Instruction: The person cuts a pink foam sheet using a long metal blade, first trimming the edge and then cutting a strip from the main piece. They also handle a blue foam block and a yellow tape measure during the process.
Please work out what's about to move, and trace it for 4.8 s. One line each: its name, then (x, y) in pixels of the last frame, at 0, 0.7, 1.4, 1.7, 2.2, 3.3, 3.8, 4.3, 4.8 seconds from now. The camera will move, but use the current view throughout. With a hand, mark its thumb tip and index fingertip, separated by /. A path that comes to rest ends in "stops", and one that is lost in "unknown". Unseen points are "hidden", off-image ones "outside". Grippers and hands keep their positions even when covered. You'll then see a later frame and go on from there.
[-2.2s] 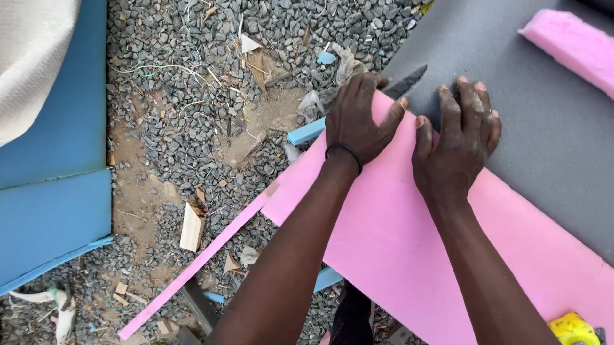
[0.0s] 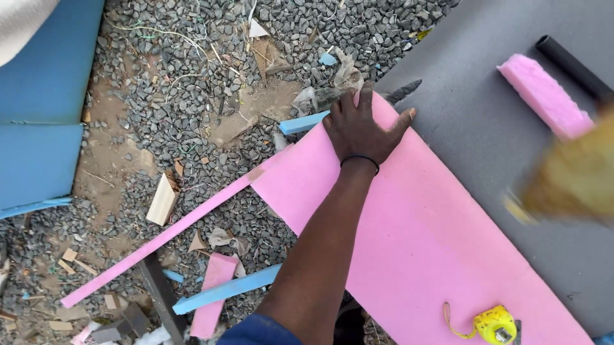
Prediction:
yellow glue bottle: (576, 177) (455, 1) outside outside outside outside outside stops
large pink foam sheet: (441, 264) (430, 251) (429, 252) (425, 251) (416, 251) (421, 266) (436, 259) stops
left hand: (415, 115)/(364, 84) (406, 113)/(371, 100) (403, 112)/(370, 93) (404, 112)/(370, 94) (405, 113)/(366, 90) (406, 117)/(357, 90) (381, 181)/(347, 144) (381, 199)/(349, 158) (369, 198)/(347, 160)
right hand: (575, 84)/(574, 32) (412, 29)/outside (400, 21)/outside (411, 12)/outside (404, 37)/(466, 13) outside (511, 276)/(570, 237) (380, 200)/(392, 166) (386, 196)/(389, 165)

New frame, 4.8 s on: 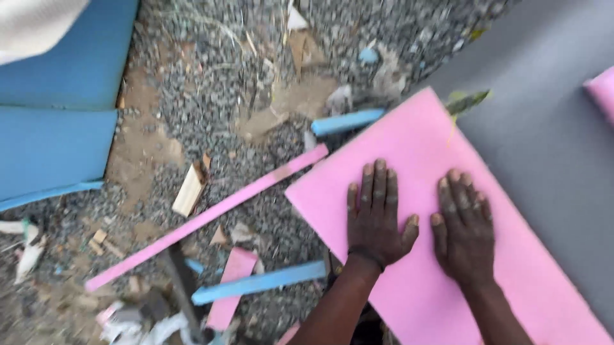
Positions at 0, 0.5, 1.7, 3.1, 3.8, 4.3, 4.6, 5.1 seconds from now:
large pink foam sheet: (480, 278) (473, 284) (473, 282) (473, 289) stops
left hand: (415, 213)/(395, 169) (330, 231)/(322, 227) (364, 247)/(341, 248) outside/(420, 343) outside/(400, 340) outside/(416, 321) (459, 339)/(415, 309) (571, 315)/(584, 299)
right hand: (436, 213)/(443, 179) (433, 212)/(444, 177) (436, 207)/(445, 173) (415, 264)/(428, 234) (409, 300)/(428, 268) (473, 264)/(534, 248) (479, 269)/(535, 247) (579, 298)/(603, 288)

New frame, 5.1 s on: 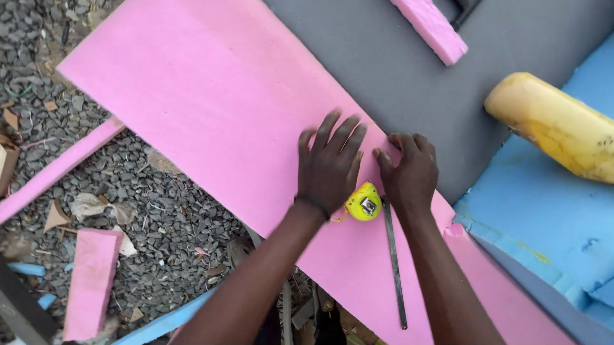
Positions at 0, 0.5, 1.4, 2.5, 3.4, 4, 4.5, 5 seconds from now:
large pink foam sheet: (297, 168) (307, 164) (305, 169) (314, 170) (315, 162) (325, 161) (317, 170) (306, 166)
left hand: (361, 152)/(362, 129) (383, 133)/(374, 131) (384, 128)/(375, 129) (384, 133)/(379, 91) (456, 210)/(442, 205) (462, 199)/(440, 195) (463, 202)/(443, 197) (454, 211)/(436, 206)
right hand: (378, 150)/(391, 136) (390, 149)/(392, 147) (393, 157)/(391, 145) (423, 146)/(457, 125) (432, 245)/(445, 242) (452, 249)/(461, 232) (446, 250)/(460, 238) (407, 286)/(409, 285)

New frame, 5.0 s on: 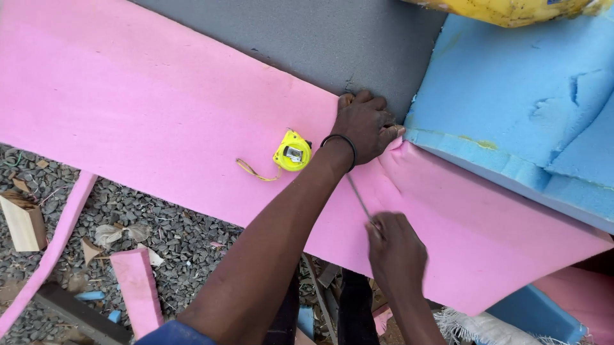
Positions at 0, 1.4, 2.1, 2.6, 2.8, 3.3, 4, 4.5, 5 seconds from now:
long metal blade: (363, 203) (410, 225) (428, 162) (434, 165) (428, 166) (456, 200) (464, 216) (470, 231) (482, 233)
large pink foam sheet: (240, 139) (245, 140) (243, 136) (253, 141) (246, 146) (244, 141) (239, 141) (235, 148) (239, 156)
left hand: (404, 129)/(390, 131) (401, 139)/(395, 125) (405, 136)/(400, 123) (400, 276)/(378, 269) (392, 269)/(383, 264) (408, 263)/(375, 265) (444, 204)/(432, 217) (430, 199)/(419, 205) (426, 205)/(413, 209)
right hand: (370, 225)/(374, 223) (405, 212)/(408, 189) (419, 168)/(430, 167) (425, 168)/(434, 151) (423, 171)/(431, 161) (443, 206)/(448, 193) (455, 221)/(463, 224) (479, 238)/(480, 234) (481, 226)/(474, 243)

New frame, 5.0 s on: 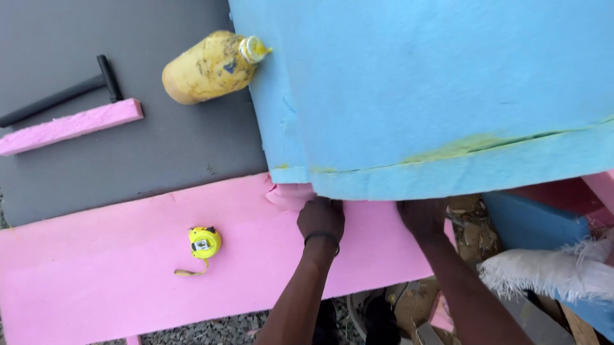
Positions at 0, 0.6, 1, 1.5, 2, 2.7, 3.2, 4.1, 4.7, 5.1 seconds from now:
long metal blade: (390, 198) (414, 191) (415, 209) (446, 224) (422, 202) (443, 189) (406, 196) (387, 187) (350, 194) (337, 203)
large pink foam sheet: (178, 259) (221, 248) (214, 250) (203, 258) (198, 249) (213, 236) (206, 232) (202, 239) (191, 242) (194, 249)
left hand: (335, 203)/(334, 210) (371, 200)/(355, 180) (369, 204)/(353, 185) (368, 204)/(359, 183) (310, 218)/(277, 228) (316, 216)/(283, 225) (314, 214)/(275, 182) (315, 219)/(287, 226) (286, 209)/(276, 216) (288, 215)/(277, 221)
right hand: (405, 185)/(408, 203) (404, 188)/(414, 188) (406, 215)/(422, 222) (447, 254)/(449, 248) (396, 218)/(421, 200) (419, 200)/(449, 182) (404, 196)/(429, 175) (391, 180)/(413, 168) (331, 202)/(362, 188) (335, 205)/(361, 192)

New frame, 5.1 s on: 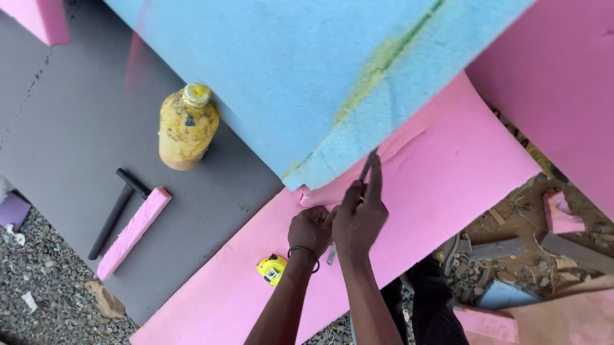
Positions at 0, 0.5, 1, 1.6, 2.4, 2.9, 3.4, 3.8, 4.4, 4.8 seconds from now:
long metal blade: (359, 184) (325, 246) (320, 212) (323, 207) (297, 227) (299, 255) (287, 265) (344, 202) stops
large pink foam sheet: (269, 287) (270, 291) (275, 286) (277, 287) (276, 284) (270, 286) (299, 287) (299, 287) (302, 276) (292, 283)
left hand: (334, 214)/(329, 224) (312, 209)/(306, 214) (313, 204)/(297, 209) (310, 204)/(300, 210) (287, 188)/(300, 207) (285, 183)/(301, 206) (263, 203)/(258, 205) (408, 209)/(396, 191) (446, 96)/(465, 62) (369, 183)/(352, 147)
right hand: (363, 185)/(380, 159) (357, 195)/(365, 176) (324, 214)/(342, 191) (321, 208)/(338, 189) (296, 232)/(310, 206) (300, 298)/(314, 271) (396, 254)/(408, 226) (432, 94)/(471, 53) (451, 95)/(476, 72) (452, 92)/(477, 68)

